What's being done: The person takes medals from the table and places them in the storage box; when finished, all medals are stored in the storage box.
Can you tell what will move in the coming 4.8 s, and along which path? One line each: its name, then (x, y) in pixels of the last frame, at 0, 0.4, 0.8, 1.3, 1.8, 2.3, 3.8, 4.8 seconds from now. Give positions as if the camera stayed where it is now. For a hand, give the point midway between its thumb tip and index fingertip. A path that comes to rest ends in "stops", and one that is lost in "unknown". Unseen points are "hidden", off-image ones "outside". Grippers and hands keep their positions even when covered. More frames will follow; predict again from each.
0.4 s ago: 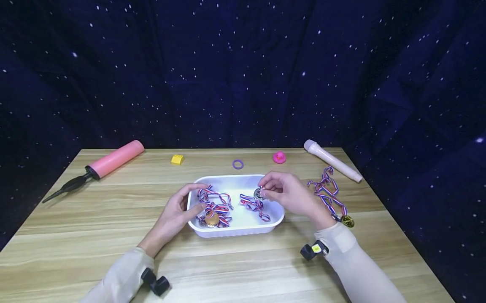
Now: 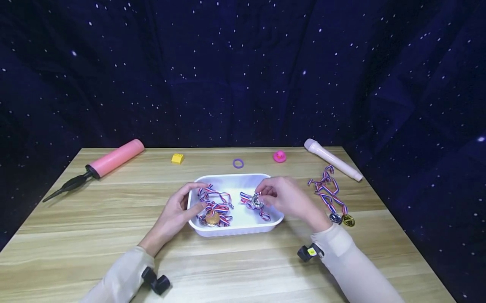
silver medal with striped ribbon: (258, 202) (257, 212) (258, 214) (257, 219) stops
right hand: (253, 196) (252, 205) (252, 204) (257, 186) (292, 164) (318, 176) (326, 215) (319, 217)

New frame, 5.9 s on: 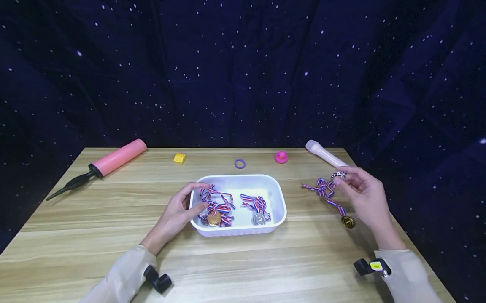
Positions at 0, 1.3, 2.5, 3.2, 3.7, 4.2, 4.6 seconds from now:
silver medal with striped ribbon: (339, 175) (350, 134) (325, 158) (341, 123) (318, 109) (280, 139) (272, 162)
gold medal with striped ribbon: (348, 222) (321, 212) (309, 219) stops
right hand: (329, 175) (343, 131) (318, 154) (332, 119) (310, 105) (275, 136) (268, 160)

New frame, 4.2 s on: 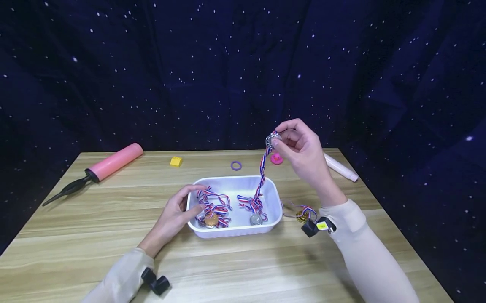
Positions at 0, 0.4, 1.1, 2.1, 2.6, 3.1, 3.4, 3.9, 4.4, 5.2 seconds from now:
silver medal with striped ribbon: (273, 141) (267, 163) (255, 194) (254, 214) (258, 217) stops
gold medal with striped ribbon: (302, 217) (302, 217) (302, 217) (302, 217) (302, 217) (302, 217) (302, 217) (302, 217) (303, 217) (309, 208)
right hand: (269, 138) (263, 161) (252, 192) (248, 204) (261, 179) (294, 164) (303, 176) (301, 206) (297, 215) (300, 207)

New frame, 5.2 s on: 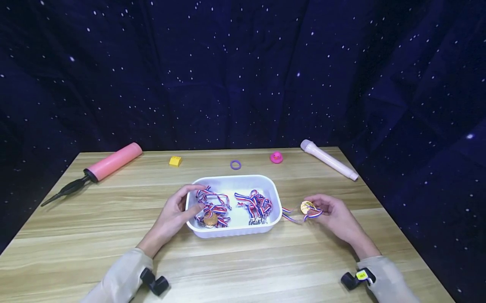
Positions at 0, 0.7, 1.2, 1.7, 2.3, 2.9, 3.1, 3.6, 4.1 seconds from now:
gold medal with striped ribbon: (308, 207) (309, 197) (313, 197) (306, 176) (294, 140) (262, 164) (259, 175) (259, 199) (255, 215)
right hand: (300, 207) (304, 197) (305, 195) (299, 176) (287, 140) (257, 164) (253, 177) (252, 201) (248, 212)

